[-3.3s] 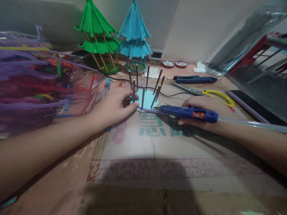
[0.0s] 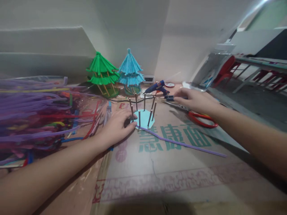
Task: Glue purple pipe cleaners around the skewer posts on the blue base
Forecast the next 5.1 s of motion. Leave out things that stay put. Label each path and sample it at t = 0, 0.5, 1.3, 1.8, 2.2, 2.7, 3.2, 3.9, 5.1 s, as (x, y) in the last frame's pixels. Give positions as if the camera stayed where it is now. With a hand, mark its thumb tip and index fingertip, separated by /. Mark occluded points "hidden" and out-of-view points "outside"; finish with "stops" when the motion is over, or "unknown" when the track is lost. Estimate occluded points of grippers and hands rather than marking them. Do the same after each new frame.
purple pipe cleaner: (179, 143) (177, 143) (177, 143) (178, 144) (157, 136) (156, 129) (154, 129) stops
scissors with yellow and red handles: (192, 113) (192, 115) (206, 124) stops
dark blue utility knife: (170, 98) (170, 98) (177, 96) (187, 92) (195, 95) stops
right hand: (172, 99)/(173, 99) (182, 111)/(180, 110) (184, 100)/(179, 97) (181, 98)/(182, 101) (162, 139)/(164, 139) (161, 127)/(159, 131) (158, 128)/(158, 130) (158, 126)/(158, 125) (158, 124)/(157, 126)

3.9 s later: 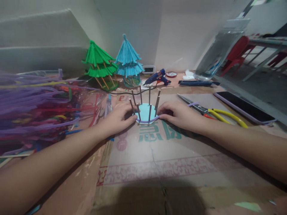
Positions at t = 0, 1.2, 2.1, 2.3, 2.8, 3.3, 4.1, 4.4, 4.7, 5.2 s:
left hand: (136, 116)/(139, 112) (132, 113)/(133, 110) (141, 128)/(143, 123) (137, 123)/(133, 125) (142, 120)/(141, 103) (142, 119)/(140, 104) (138, 117)/(140, 105) (137, 117)/(138, 107) (138, 117)/(139, 110) (137, 117)/(138, 108)
right hand: (159, 116)/(158, 116) (158, 115)/(158, 116) (158, 116)/(158, 116) (159, 115)/(158, 117) (158, 116)/(157, 117) (158, 115)/(156, 116) (156, 120)/(154, 122) stops

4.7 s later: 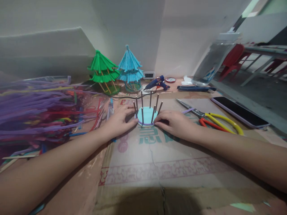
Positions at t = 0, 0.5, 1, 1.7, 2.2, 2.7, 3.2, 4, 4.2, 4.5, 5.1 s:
purple pipe cleaner: (150, 125) (150, 125) (150, 125) (150, 125) (150, 125) (150, 124) (150, 123) (153, 124) (156, 127) (177, 135) (176, 134)
left hand: (138, 120)/(140, 114) (138, 120)/(138, 111) (138, 120)/(138, 112) (138, 120)/(138, 112) (138, 120)/(137, 112) (138, 119)/(135, 118) (139, 123)/(142, 121) (140, 122)/(140, 122) stops
right hand: (156, 123)/(154, 125) (155, 123)/(154, 124) (156, 123)/(154, 124) (156, 123)/(153, 125) (156, 122)/(153, 124) (156, 122)/(154, 123) (155, 122)/(153, 122) (156, 125)/(156, 125) (161, 128)/(162, 128) (178, 99)/(177, 98) (157, 91)/(158, 87)

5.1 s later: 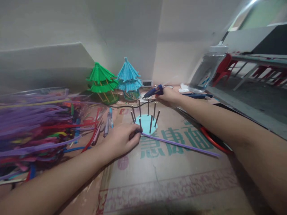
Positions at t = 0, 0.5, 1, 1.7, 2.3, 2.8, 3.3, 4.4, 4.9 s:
blue hot glue gun: (155, 91) (181, 88) (195, 120) (176, 136) (175, 138) (175, 138) (177, 134) hidden (158, 104)
right hand: (156, 99)/(156, 95) (174, 99)/(171, 96) (193, 125)/(187, 125) (173, 142)/(181, 136) (172, 143)/(180, 135) (172, 143)/(181, 136) (174, 140)/(183, 134) unknown

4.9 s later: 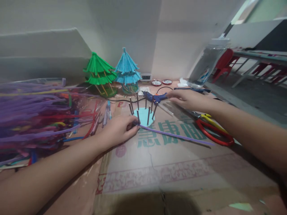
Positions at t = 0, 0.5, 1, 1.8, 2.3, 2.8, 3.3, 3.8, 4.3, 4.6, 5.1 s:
blue hot glue gun: (156, 97) (153, 92) (155, 85) stops
purple pipe cleaner: (175, 138) (175, 136) (175, 137) (175, 136) (160, 126) (155, 122) (153, 122) (148, 121) stops
left hand: (137, 127)/(136, 126) (137, 127)/(137, 125) (137, 126)/(137, 125) (138, 127)/(137, 126) (137, 127)/(136, 126) (137, 127)/(136, 125) (138, 127)/(136, 126) (135, 123)/(135, 121) (134, 122)/(136, 120) stops
right hand: (169, 102)/(164, 97) (160, 93)/(156, 92) (161, 91)/(161, 90) (170, 113)/(176, 115) (166, 125)/(168, 128) (161, 119)/(160, 119) (156, 119)/(154, 115) (152, 119)/(150, 115) (153, 121)/(151, 122) (154, 119)/(152, 120) (154, 118)/(153, 119)

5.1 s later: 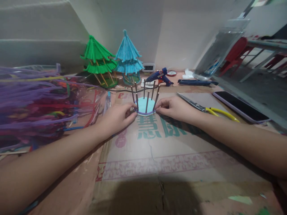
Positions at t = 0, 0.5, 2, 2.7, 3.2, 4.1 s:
left hand: (136, 114)/(136, 111) (136, 114)/(134, 112) (144, 110)/(143, 109) (150, 113)/(147, 115) (156, 102)/(159, 94) (165, 73)/(158, 76)

